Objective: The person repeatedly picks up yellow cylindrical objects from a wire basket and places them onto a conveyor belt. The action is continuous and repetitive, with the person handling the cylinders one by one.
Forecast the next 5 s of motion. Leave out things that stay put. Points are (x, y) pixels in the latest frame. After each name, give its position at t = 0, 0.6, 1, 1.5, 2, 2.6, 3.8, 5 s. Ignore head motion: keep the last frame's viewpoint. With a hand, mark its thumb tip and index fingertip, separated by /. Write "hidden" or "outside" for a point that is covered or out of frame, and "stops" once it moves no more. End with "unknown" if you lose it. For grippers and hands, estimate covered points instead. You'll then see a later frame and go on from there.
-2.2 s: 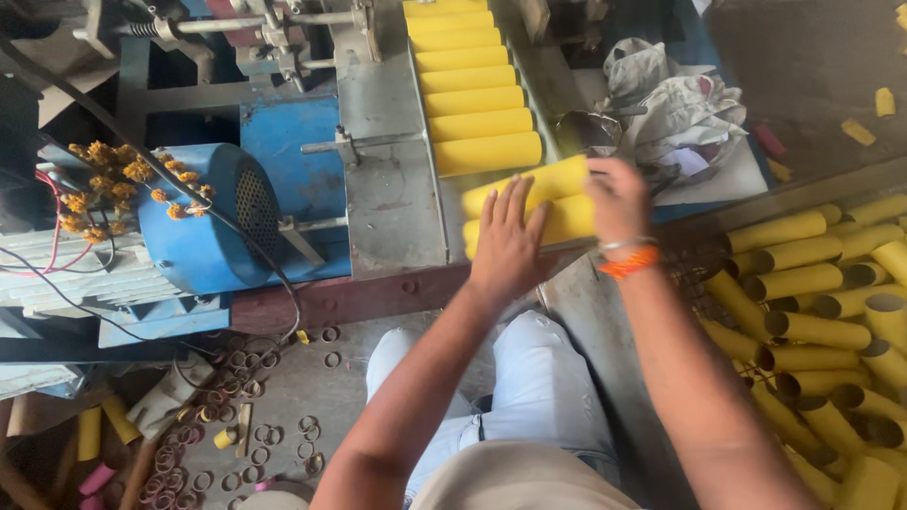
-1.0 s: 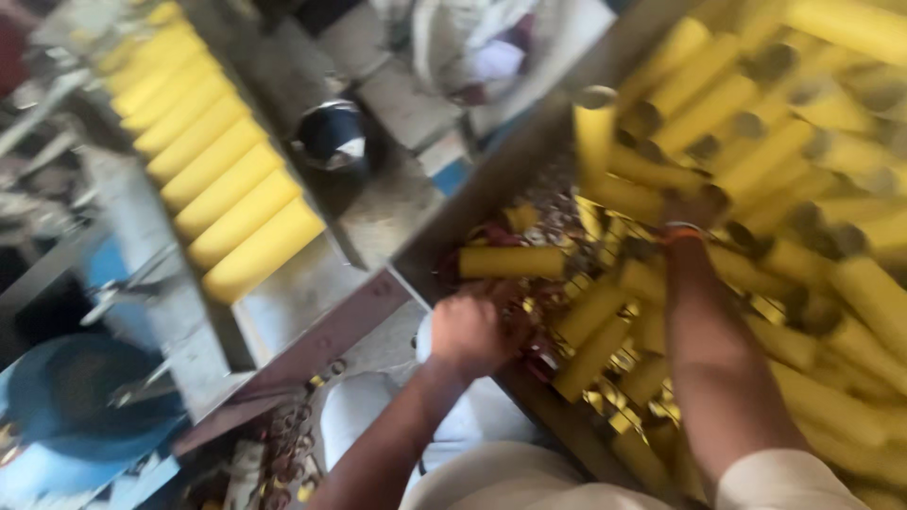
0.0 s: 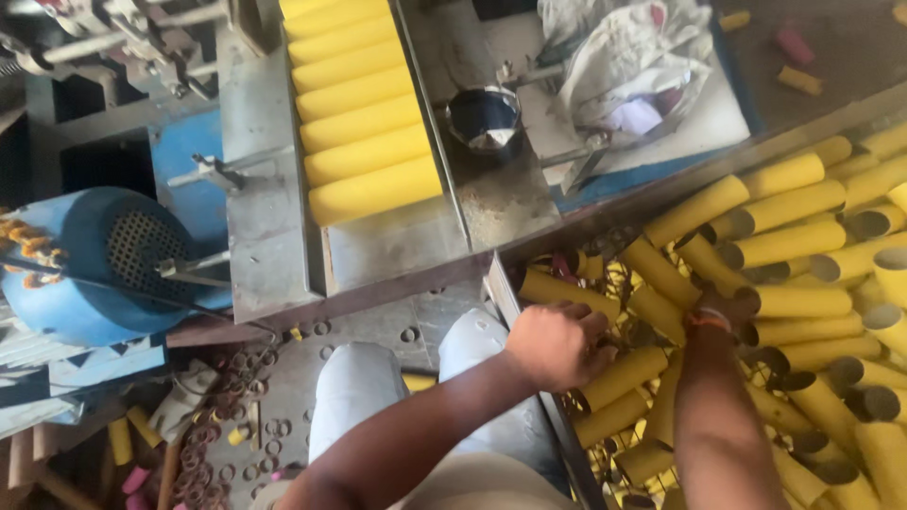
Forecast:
yellow cardboard tube: (713, 266) (793, 344) (547, 260) (383, 232) (304, 79) stops
yellow cardboard tube: hidden hidden hidden hidden hidden (649, 326) (397, 232) (318, 146)
yellow cardboard tube: hidden hidden hidden hidden (680, 324) (665, 300) (367, 206) (310, 111)
left hand: (608, 354)/(590, 335) (619, 359)/(606, 328) (546, 316)/(547, 260) (419, 256)/(423, 210) (578, 332)/(571, 296) (581, 323)/(579, 296) (397, 258)/(366, 200) (580, 333)/(566, 307)
right hand: (731, 293)/(765, 291) (843, 364)/(889, 369) (638, 297)/(654, 253) (632, 305)/(642, 279) (607, 295)/(631, 275) (689, 311)/(708, 289) (553, 218)/(560, 204) (678, 293)/(698, 292)

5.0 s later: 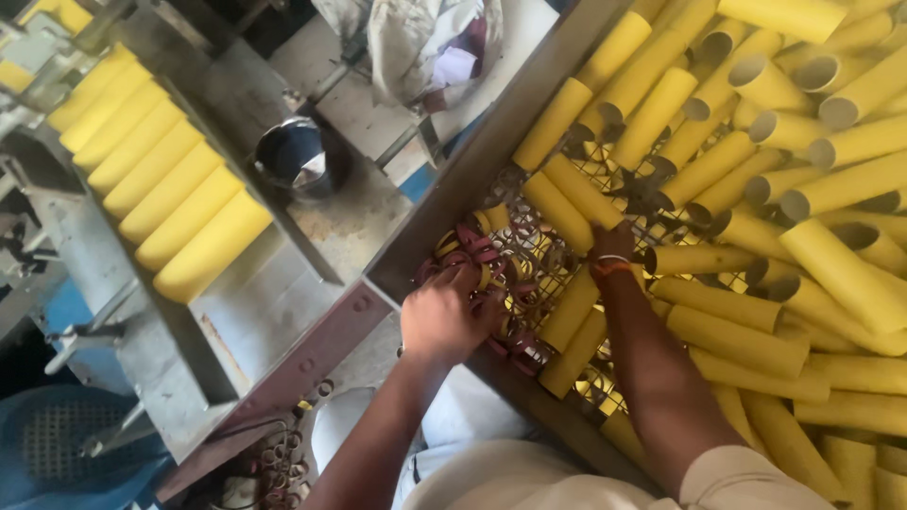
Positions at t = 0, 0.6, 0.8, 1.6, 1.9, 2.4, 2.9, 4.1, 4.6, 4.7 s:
yellow cardboard tube: (561, 214) (420, 285) (287, 313) (212, 278) stops
yellow cardboard tube: (584, 193) (373, 240) (244, 289) (157, 241) stops
yellow cardboard tube: hidden hidden hidden (556, 380) (570, 371) (547, 407) (206, 390) (192, 263) stops
yellow cardboard tube: hidden hidden hidden (549, 333) (558, 335) (529, 368) (197, 310) (175, 232) stops
yellow cardboard tube: hidden hidden hidden hidden hidden hidden hidden (627, 367) (589, 343) (577, 304)
yellow cardboard tube: hidden hidden hidden hidden hidden hidden hidden (596, 342) (561, 298) (560, 241)
left hand: (498, 297)/(478, 280) (424, 337)/(338, 277) (333, 326)/(238, 254) (499, 338)/(476, 282) (500, 334)/(488, 291) (497, 357)/(481, 308) (324, 328)/(206, 263) (492, 344)/(479, 295) (507, 345)/(495, 309) (505, 366)/(485, 315)
right hand: (606, 207)/(624, 198) (496, 196)/(492, 149) (296, 247)/(280, 233) (587, 288)/(598, 254) (571, 301)/(583, 262) (602, 309)/(594, 278) (304, 223)/(281, 195) (614, 321)/(607, 284) (622, 297)/(608, 286) (633, 257)/(624, 243)

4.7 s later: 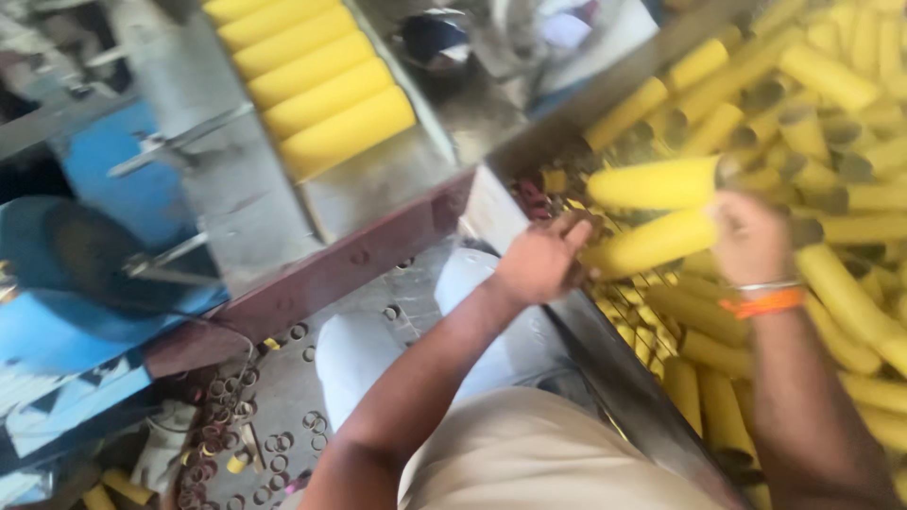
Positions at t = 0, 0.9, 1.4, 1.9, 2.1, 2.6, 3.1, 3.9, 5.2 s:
yellow cardboard tube: (652, 242) (379, 172) (331, 172) stops
yellow cardboard tube: (653, 184) (353, 133) (306, 127) stops
yellow cardboard tube: hidden hidden hidden (678, 311) (671, 303) (673, 235) (436, 208) (374, 203) (331, 158)
yellow cardboard tube: hidden hidden hidden (709, 295) (705, 287) (693, 186) (426, 152) (351, 171) (315, 125)
left hand: (597, 268)/(593, 219) (382, 205)/(354, 153) (466, 215)/(453, 167) (586, 262)/(585, 231) (591, 264)/(588, 231) (600, 306)/(600, 287) (477, 337)/(475, 327) (382, 230)/(335, 166) (588, 293)/(581, 257)
right hand: (711, 211)/(706, 197) (395, 115)/(389, 98) (676, 252)/(683, 239) (727, 313)/(771, 296) (723, 303)/(751, 281) (749, 203)/(788, 161) (489, 146)/(483, 98) (493, 162)/(493, 143) (855, 380)/(842, 363)

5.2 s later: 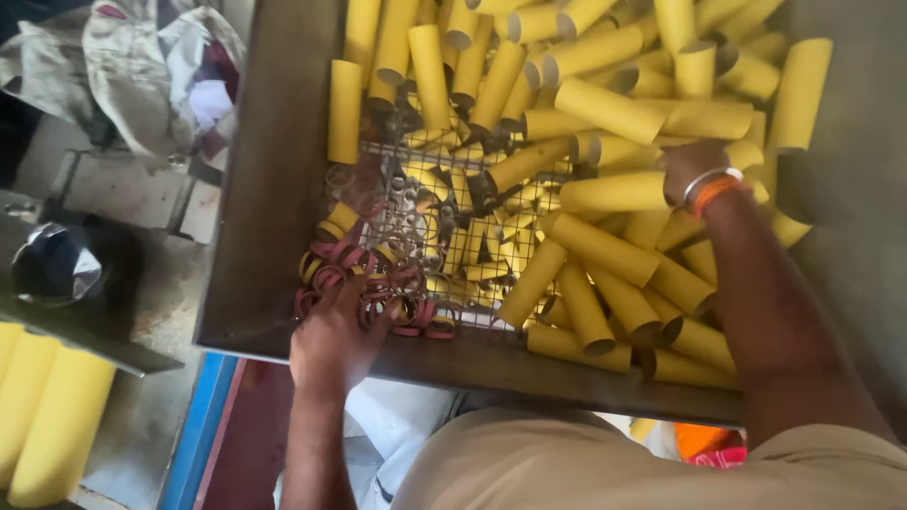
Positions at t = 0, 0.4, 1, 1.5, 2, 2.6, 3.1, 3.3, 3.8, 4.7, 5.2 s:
yellow cardboard tube: (616, 193) (440, 222) (159, 391) (106, 424) (15, 441) stops
yellow cardboard tube: hidden (429, 169) (96, 338) (52, 410) outside stops
yellow cardboard tube: hidden hidden hidden hidden hidden (453, 220) (449, 230) (443, 228) (420, 221) (107, 410) outside
yellow cardboard tube: hidden hidden hidden hidden hidden hidden hidden hidden (371, 207) (51, 401) outside
left hand: (394, 308)/(367, 276) (381, 335)/(355, 304) (227, 491)/(210, 486) (162, 406)/(2, 416) (208, 367)/(106, 340) (361, 319)/(327, 282) (353, 319)/(325, 285) (357, 312)/(332, 286) (351, 355)/(324, 320) (166, 402)/(37, 392) (338, 294)/(291, 256)
right hand: (665, 174)/(650, 165) (517, 165)/(489, 155) (158, 288)/(120, 238) (127, 328)/(61, 337) (462, 237)/(453, 222) (460, 181)/(441, 160) (432, 209)/(425, 199) (413, 231)/(411, 215) (423, 159)/(416, 150) (207, 244)/(202, 228) (416, 252)/(414, 210)

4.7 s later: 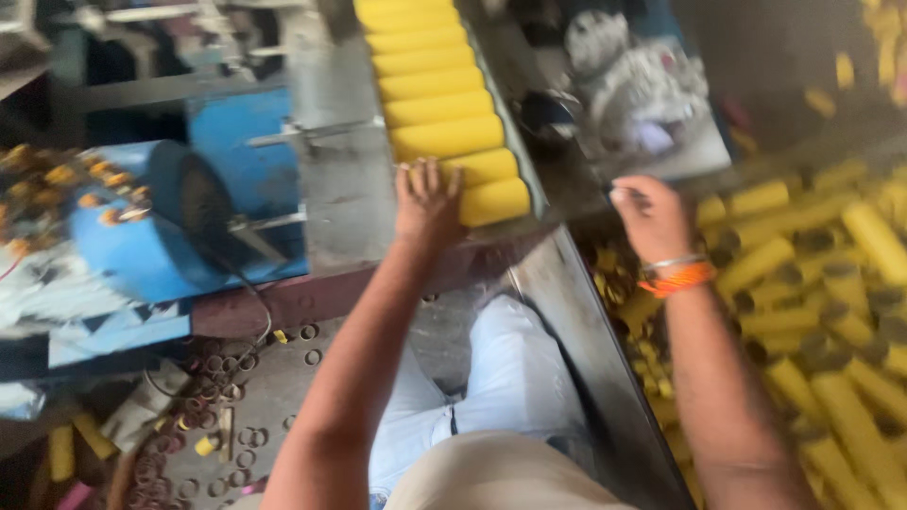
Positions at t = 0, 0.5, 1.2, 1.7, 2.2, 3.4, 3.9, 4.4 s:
yellow cardboard tube: (479, 204) (452, 157) stops
yellow cardboard tube: (465, 171) (441, 125) stops
yellow cardboard tube: hidden hidden (673, 255) (748, 269) (572, 209) (455, 160) stops
yellow cardboard tube: (702, 256) (702, 256) (698, 249) (779, 220) (585, 136) (448, 117) stops
left hand: (472, 233)/(457, 160) (648, 296)/(643, 250) (639, 293)/(631, 261) (640, 319)/(645, 285) (535, 328)/(535, 305) (645, 315)/(659, 264) (637, 317)/(639, 276) (645, 322)/(622, 308)
right hand: (613, 197)/(615, 188) (611, 331)/(638, 309) (687, 294)/(685, 289) (818, 289)/(806, 266) (660, 167)/(688, 133) (681, 370)/(690, 359) (660, 384)/(669, 380) (649, 385)/(654, 359)

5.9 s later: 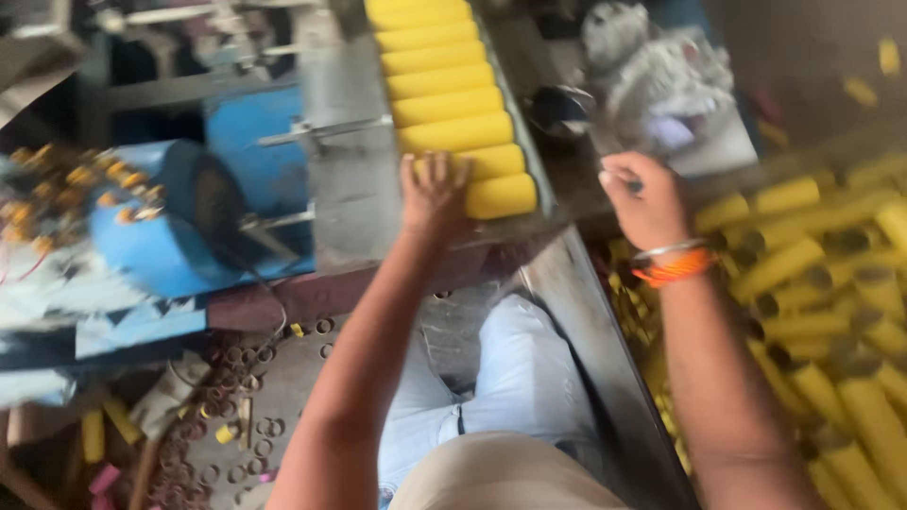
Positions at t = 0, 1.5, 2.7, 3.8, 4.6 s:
yellow cardboard tube: (482, 198) (455, 133) stops
yellow cardboard tube: (468, 166) (447, 105) stops
yellow cardboard tube: hidden (757, 286) (476, 210) (457, 169) (457, 169)
yellow cardboard tube: hidden (776, 237) (462, 178) (446, 137) (446, 137)
yellow cardboard tube: hidden hidden hidden (593, 392) (740, 283)
left hand: (483, 230)/(466, 151) (686, 306)/(685, 274) (478, 238)/(455, 167) (645, 326)/(646, 297) (627, 392)/(643, 360)
right hand: (609, 182)/(610, 171) (813, 258)/(819, 256) (607, 206)/(616, 192) (616, 349)/(611, 346) (834, 261)/(841, 241)

